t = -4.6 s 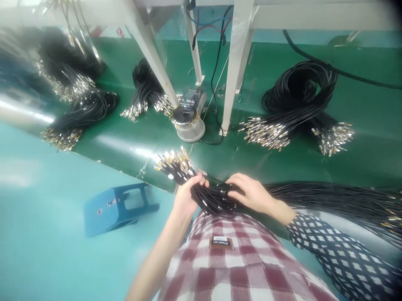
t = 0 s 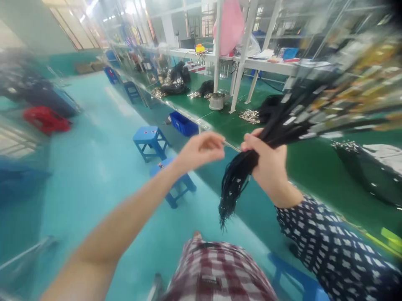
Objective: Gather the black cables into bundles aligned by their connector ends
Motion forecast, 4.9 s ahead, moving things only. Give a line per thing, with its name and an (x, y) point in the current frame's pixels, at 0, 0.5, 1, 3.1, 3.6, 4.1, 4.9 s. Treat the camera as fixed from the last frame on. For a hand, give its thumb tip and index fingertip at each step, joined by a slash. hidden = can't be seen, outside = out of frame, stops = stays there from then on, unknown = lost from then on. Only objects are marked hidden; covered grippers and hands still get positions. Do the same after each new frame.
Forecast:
black cable bundle with metal connectors: (242, 167) (257, 193) (272, 210) (272, 216) (288, 240) (284, 246) (284, 226)
left hand: (227, 159)/(227, 146) (212, 189)/(216, 190) (242, 215)/(242, 205) (222, 189)/(225, 185) (264, 243)/(272, 232) (241, 223)/(255, 221) (246, 229)/(257, 226)
right hand: (245, 137)/(252, 138) (316, 175)/(329, 181) (350, 197)/(371, 204) (368, 236)/(393, 254) (360, 237)/(377, 254) unknown

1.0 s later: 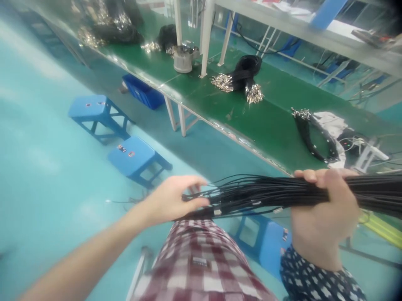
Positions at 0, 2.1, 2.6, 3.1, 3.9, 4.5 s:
black cable bundle with metal connectors: (242, 196) (242, 195) (254, 211) (250, 214) (252, 202) (257, 208)
left hand: (211, 205)/(212, 191) (193, 171)/(196, 166) (234, 213)/(241, 201) (213, 201)/(226, 196) (218, 205)/(228, 201) (257, 218)/(255, 209)
right hand: (316, 175)/(333, 181) (321, 206)/(337, 219) (315, 208)/(324, 219) unknown

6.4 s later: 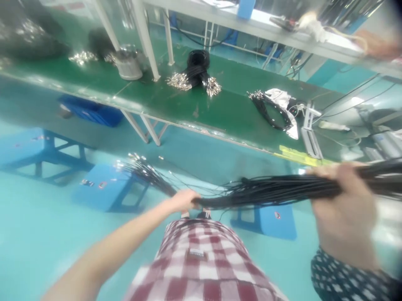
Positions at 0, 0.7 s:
left hand: (191, 199)/(194, 198) (224, 201)/(228, 199)

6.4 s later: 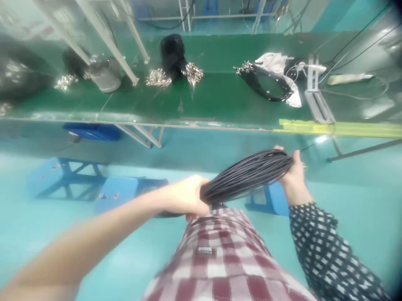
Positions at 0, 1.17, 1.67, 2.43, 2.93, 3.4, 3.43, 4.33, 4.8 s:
black cable bundle with metal connectors: (242, 176) (188, 186) (111, 132) (138, 89) outside (123, 44) (122, 46) (134, 94) (130, 95)
left hand: (197, 214)/(211, 208) (179, 197)/(181, 194) (97, 159)/(83, 128) (111, 213)/(96, 176) unknown
right hand: (298, 151)/(275, 154) (244, 193)/(244, 190) (138, 149)/(105, 117) (163, 106)/(158, 89) (69, 61)/(84, 41) (134, 58)/(148, 60) (135, 58)/(149, 60) (168, 106)/(175, 110) (159, 128)/(164, 122)

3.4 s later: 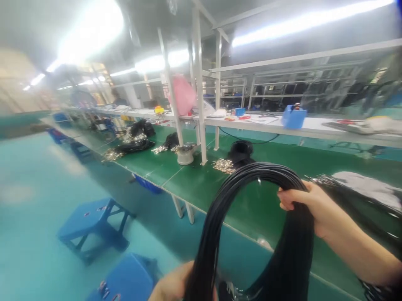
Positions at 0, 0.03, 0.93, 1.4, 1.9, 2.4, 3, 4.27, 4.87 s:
black cable bundle with metal connectors: (254, 173) (249, 171) (206, 175) (202, 174) (195, 171) (159, 161) (150, 162) (172, 145) (171, 146)
left hand: (181, 291)/(220, 280) (183, 295)/(218, 271) (180, 205)/(176, 209) (177, 203)/(174, 205) (169, 189)/(167, 190) (138, 167)/(138, 167) (135, 175)/(146, 171) (167, 142)/(172, 139) (166, 142)/(172, 139)
right hand: (274, 196)/(285, 198) (267, 190)/(279, 192) (235, 196)/(238, 200) (218, 217)/(225, 211) (218, 208)/(220, 209) (172, 191)/(173, 191) (140, 179)/(140, 178) unknown

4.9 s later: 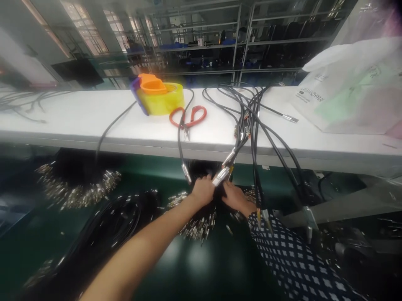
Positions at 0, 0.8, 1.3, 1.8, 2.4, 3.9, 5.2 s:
black cable bundle with loose silver sleeves: (104, 241) (104, 241) (104, 241) (94, 253) (104, 260) (133, 275) hidden
left hand: (209, 192)/(217, 174) (207, 197)/(212, 178) (135, 271)/(134, 233) (88, 270)/(97, 251) outside/(118, 294) (104, 285)/(109, 267) unknown
right hand: (225, 196)/(220, 184) (243, 203)/(240, 201) (246, 251)/(246, 239) (153, 274)/(160, 265) (164, 242)/(137, 245) outside unknown

